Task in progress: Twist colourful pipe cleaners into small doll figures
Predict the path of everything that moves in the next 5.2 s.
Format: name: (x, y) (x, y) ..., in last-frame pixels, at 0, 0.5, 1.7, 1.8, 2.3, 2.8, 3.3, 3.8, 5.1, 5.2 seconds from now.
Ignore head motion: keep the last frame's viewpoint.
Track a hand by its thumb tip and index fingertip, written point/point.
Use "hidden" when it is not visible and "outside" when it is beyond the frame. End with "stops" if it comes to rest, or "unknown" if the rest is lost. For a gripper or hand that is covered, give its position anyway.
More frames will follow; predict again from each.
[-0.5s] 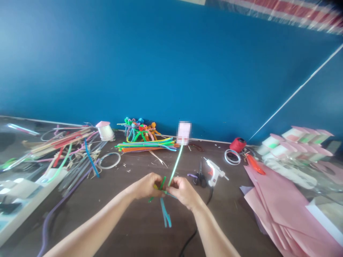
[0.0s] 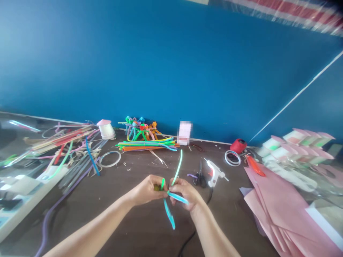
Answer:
green and blue pipe cleaner doll: (167, 191) (165, 184) (166, 192) (166, 194) (164, 188) (165, 187) (168, 196) (168, 192) (170, 195) (170, 196)
left hand: (169, 196)/(166, 195) (167, 180)/(167, 183) (165, 192)/(161, 198) (165, 195)/(163, 200) (167, 186)/(165, 188) (165, 185)/(166, 187) (167, 195)/(166, 199) (170, 191)/(172, 187) (170, 195)/(171, 195) (171, 197)/(172, 195)
right hand: (169, 188)/(171, 186) (170, 184)/(168, 188) (172, 191)/(167, 196) (171, 190)/(168, 194) (171, 185)/(174, 187) (168, 193)/(164, 192) (173, 189)/(173, 191) (172, 188)/(176, 189) (173, 188)/(177, 193) (173, 187)/(177, 194)

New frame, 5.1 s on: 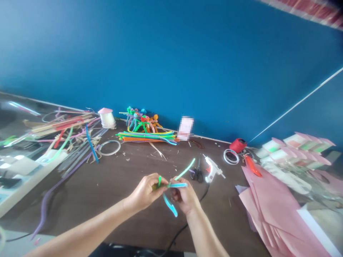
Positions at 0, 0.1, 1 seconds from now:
right hand: (171, 179)/(174, 185) (171, 179)/(174, 186) (175, 185)/(173, 181)

